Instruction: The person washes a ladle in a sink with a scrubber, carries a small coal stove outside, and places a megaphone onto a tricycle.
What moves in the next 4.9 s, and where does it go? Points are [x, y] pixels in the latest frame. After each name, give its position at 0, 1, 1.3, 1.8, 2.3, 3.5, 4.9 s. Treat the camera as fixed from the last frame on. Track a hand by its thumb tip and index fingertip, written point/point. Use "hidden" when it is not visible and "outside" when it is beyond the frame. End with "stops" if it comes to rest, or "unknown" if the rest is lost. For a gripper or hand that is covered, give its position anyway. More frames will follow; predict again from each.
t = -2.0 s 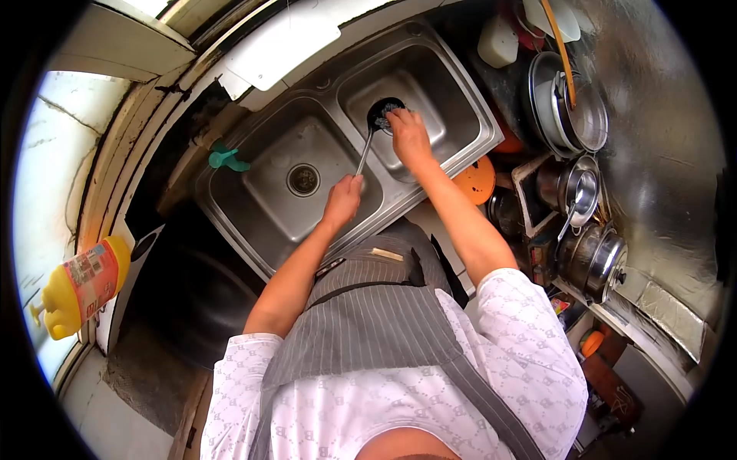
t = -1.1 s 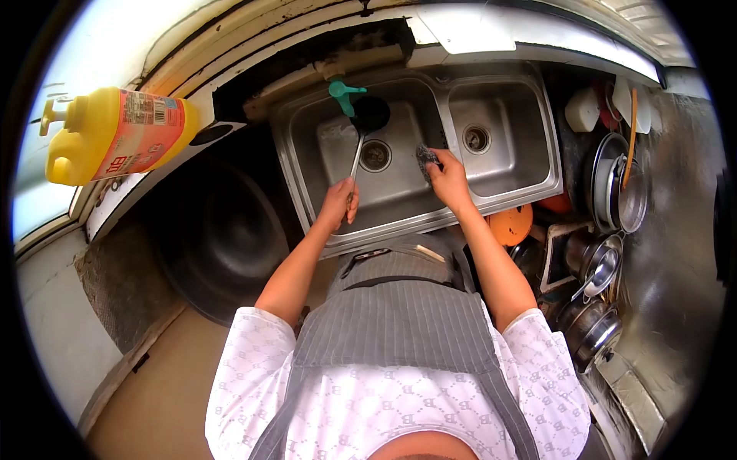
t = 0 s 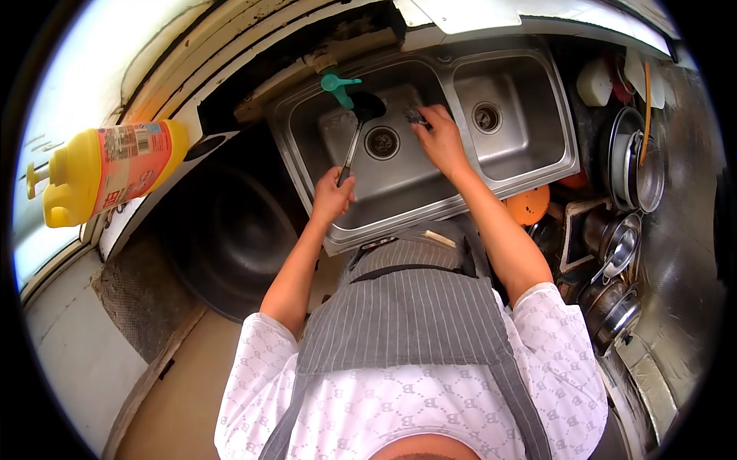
black ladle with steel handle: [358, 128] [454, 135] [454, 136] [456, 136] [456, 123] [451, 119] [479, 124]
steel wool scrubber: [415, 115] [468, 110] [467, 110] [467, 106] [471, 99] [478, 105] [488, 113]
left hand: [354, 178]/[349, 179] [425, 158]/[414, 159] [424, 157]/[414, 158] [424, 161]/[413, 161] [426, 150]/[414, 152] [427, 149]/[414, 152] [462, 152]/[453, 168]
right hand: [416, 126]/[419, 110] [474, 113]/[473, 103] [476, 116]/[471, 106] [475, 113]/[471, 103] [482, 102]/[476, 94] [484, 105]/[481, 97] [495, 128]/[490, 117]

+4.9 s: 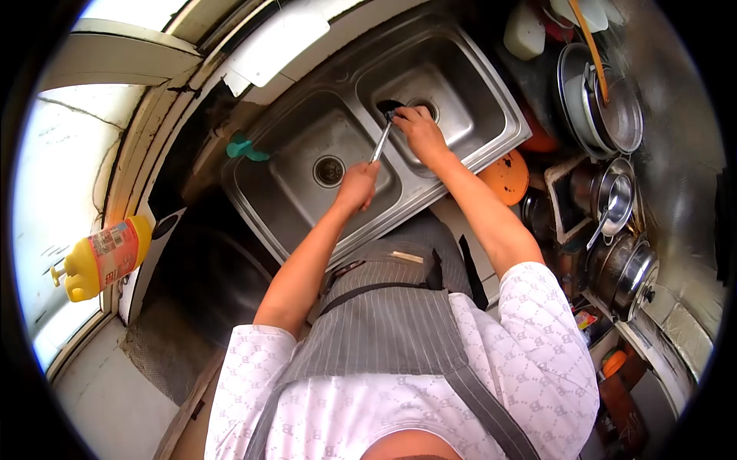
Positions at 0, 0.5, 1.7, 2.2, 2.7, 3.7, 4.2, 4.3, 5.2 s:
black ladle with steel handle: [387, 129] [396, 133] [389, 134] [276, 172] [275, 160] [277, 156] [275, 155] [273, 161] [370, 132]
steel wool scrubber: [393, 115] [403, 116] [431, 116] [362, 149] [361, 168] [369, 183] [368, 187] [371, 186] [397, 145]
left hand: [378, 162]/[374, 180] [389, 163]/[384, 181] [375, 180]/[372, 199] [272, 212]/[273, 227] [260, 197]/[259, 207] [250, 192]/[247, 184] [244, 197]/[241, 185] [242, 205]/[239, 193] [367, 186]/[355, 183]
right hand: [405, 126]/[397, 118] [408, 129]/[406, 129] [442, 118]/[437, 113] [371, 152]/[365, 141] [365, 168]/[362, 159] [370, 177]/[367, 170] [371, 182]/[369, 175] [373, 179]/[370, 172] [398, 149]/[402, 132]

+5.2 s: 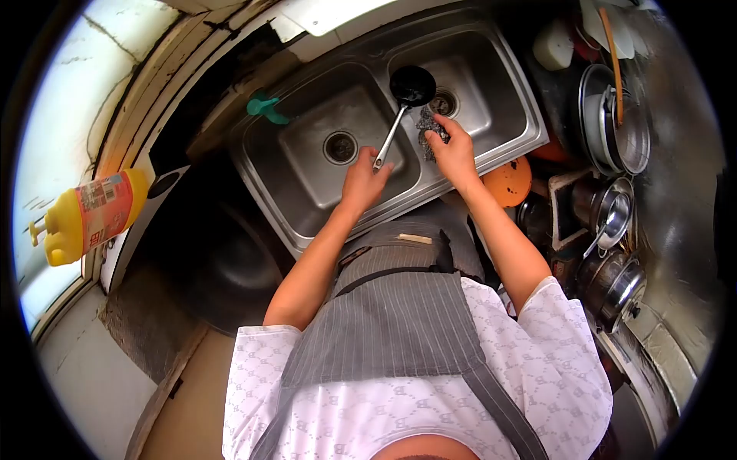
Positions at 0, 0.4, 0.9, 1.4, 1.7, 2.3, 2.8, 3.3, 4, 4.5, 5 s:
black ladle with steel handle: [401, 112] [428, 112] [432, 110] [430, 109] [429, 114] [418, 107] [286, 154] [286, 137] [295, 157] [313, 111] [288, 151]
steel wool scrubber: [430, 129] [435, 101] [440, 136] [445, 126] [433, 96] [449, 133] [379, 140] [378, 145] [382, 149] [362, 161] [366, 166]
left hand: [391, 165]/[377, 161] [413, 155]/[400, 160] [417, 144]/[406, 150] [416, 148]/[404, 154] [415, 150]/[402, 155] [401, 151]/[389, 154] [281, 196]/[277, 206] [281, 180]/[276, 184] [289, 195]/[287, 208] [289, 142]/[286, 131] [276, 197]/[266, 186]
right hand: [430, 133]/[435, 116] [438, 106]/[443, 100] [443, 131]/[445, 126] [446, 125]/[450, 119] [443, 101]/[439, 92] [464, 139]/[454, 125] [382, 148]/[379, 132] [379, 153]/[376, 137] [384, 155]/[383, 140] [370, 169]/[361, 155] [359, 164]/[362, 163]

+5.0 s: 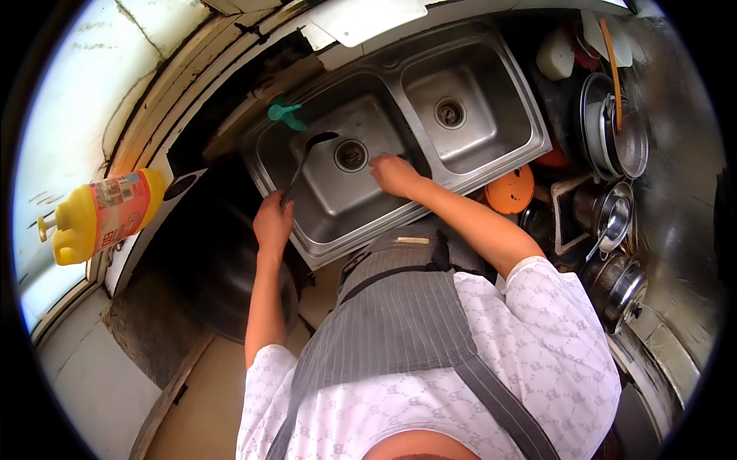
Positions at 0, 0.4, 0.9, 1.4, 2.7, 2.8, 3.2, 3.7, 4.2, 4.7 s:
black ladle with steel handle: [304, 158] [307, 193] [299, 183] [308, 182] [393, 375] [419, 391] [482, 403] [505, 417] [502, 427] [511, 435]
left hand: [292, 202]/[282, 192] [309, 232]/[310, 232] [303, 218]/[313, 220] [310, 221]/[315, 220] [420, 369]/[413, 369] [444, 383]/[436, 383] [495, 393]/[495, 389] [510, 410]/[509, 408] [510, 421]/[509, 419] [516, 430]/[517, 428]
right hand: [373, 171]/[375, 170] [305, 118]/[301, 126] [305, 124]/[297, 119] [304, 106]/[279, 97] [326, 328]/[320, 328] [356, 319]/[339, 308] [467, 363]/[459, 356] [460, 396]/[458, 393] [476, 417]/[472, 412] [509, 428]/[505, 426]

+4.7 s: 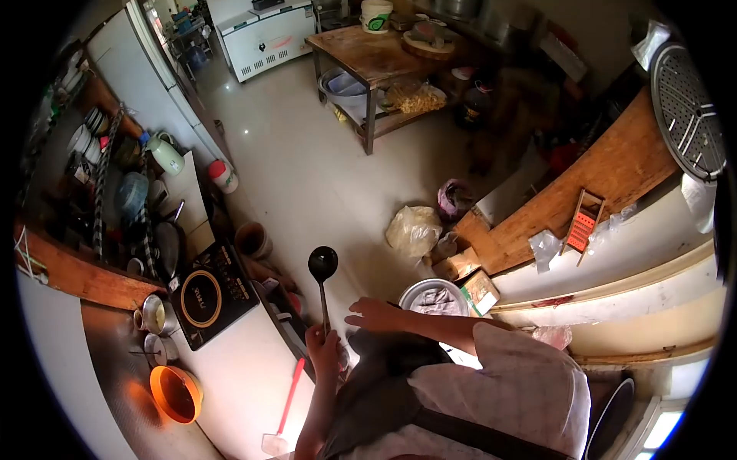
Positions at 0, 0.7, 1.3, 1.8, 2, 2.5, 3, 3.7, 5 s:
black ladle with steel handle: [321, 287] [327, 146] [302, 90] [273, 56] [258, 48] [222, 45] [201, 43] [169, 59] [156, 75]
left hand: [333, 332]/[326, 329] [327, 169]/[321, 166] [255, 153]/[255, 159] [238, 107]/[238, 111] [232, 105]/[231, 109] [218, 88]/[219, 91] [180, 62]/[180, 65] [154, 78]/[149, 82] [153, 79]/[151, 82]
right hand: [348, 322]/[354, 313] [321, 163]/[321, 169] [301, 94]/[300, 99] [276, 57]/[275, 59] [264, 46]/[263, 49] [230, 40]/[230, 43] [208, 38]/[208, 40] [175, 52]/[177, 52] [163, 68]/[161, 69]

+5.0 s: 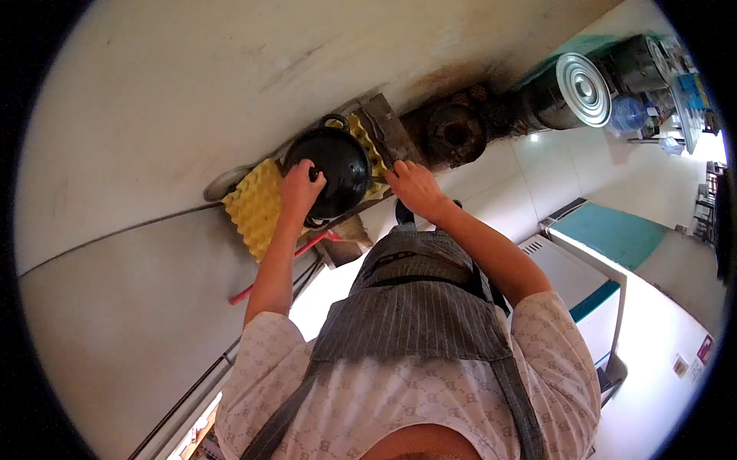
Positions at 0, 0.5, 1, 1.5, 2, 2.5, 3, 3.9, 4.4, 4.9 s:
black ladle with steel handle: [375, 149] [400, 183] [400, 183] [400, 183] [400, 183] [400, 183] [400, 183] hidden hidden hidden
black pot lid: [327, 171] [329, 168] [342, 162] [342, 162] [342, 162] [342, 162] [342, 162] [342, 162] hidden hidden
small round coal stove: [495, 117] [495, 117] [495, 117] [495, 117] [495, 117] [498, 117] [509, 110] [599, 172] [650, 174] [683, 172]
left hand: [320, 174]/[310, 166] [326, 174]/[311, 160] [441, 243]/[438, 244] [444, 261]/[437, 265] [458, 251]/[454, 258] [484, 245]/[482, 249] [483, 254]/[480, 258] [490, 203]/[484, 206] [570, 155]/[565, 160] [622, 110]/[618, 110]
right hand: [397, 186]/[394, 178] [429, 173]/[435, 168] [508, 168]/[507, 175] [517, 124]/[512, 127] [512, 115]/[512, 113] [511, 129]/[510, 133] [513, 116]/[511, 123] [595, 172]/[593, 174] [646, 178]/[646, 179] [679, 178]/[679, 178]

